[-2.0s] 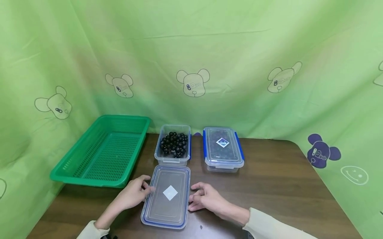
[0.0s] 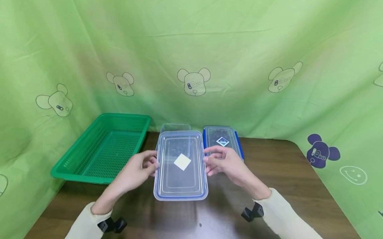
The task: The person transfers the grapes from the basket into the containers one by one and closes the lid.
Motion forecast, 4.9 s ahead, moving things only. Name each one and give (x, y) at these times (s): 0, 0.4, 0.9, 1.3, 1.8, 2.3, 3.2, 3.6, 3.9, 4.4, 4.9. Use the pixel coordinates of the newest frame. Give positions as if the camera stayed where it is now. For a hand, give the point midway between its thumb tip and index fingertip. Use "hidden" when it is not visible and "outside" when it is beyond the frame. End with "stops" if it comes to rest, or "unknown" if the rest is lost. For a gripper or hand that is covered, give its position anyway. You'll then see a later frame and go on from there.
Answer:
clear plastic lid with blue seal and diamond sticker: (181, 164) (176, 141) (176, 133) (174, 133) (172, 134) (174, 133) (173, 124) (173, 122) (172, 121) (171, 128) (171, 134)
left hand: (169, 158) (166, 136) (168, 127) (168, 128) (166, 129) (168, 128) (166, 121) (166, 121) (165, 122) (164, 126) (167, 129)
right hand: (213, 157) (208, 136) (204, 128) (202, 128) (199, 130) (200, 132) (199, 124) (200, 121) (200, 120) (198, 127) (197, 134)

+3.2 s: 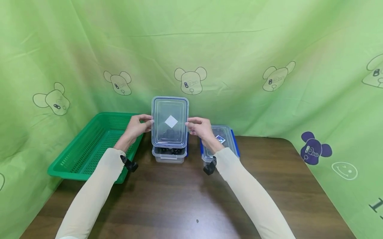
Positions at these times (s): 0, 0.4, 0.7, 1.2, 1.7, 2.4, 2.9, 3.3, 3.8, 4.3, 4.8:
clear plastic lid with blue seal and diamond sticker: (170, 122) (170, 120) (170, 119) (169, 127) (168, 133) (172, 135) (171, 137) stops
left hand: (163, 120) (163, 120) (163, 120) (161, 124) (164, 128) (169, 130) (169, 132) (169, 134) (169, 134) (166, 136) (167, 137)
right hand: (196, 122) (197, 120) (197, 119) (195, 125) (194, 132) (195, 135) (194, 137) (194, 141) stops

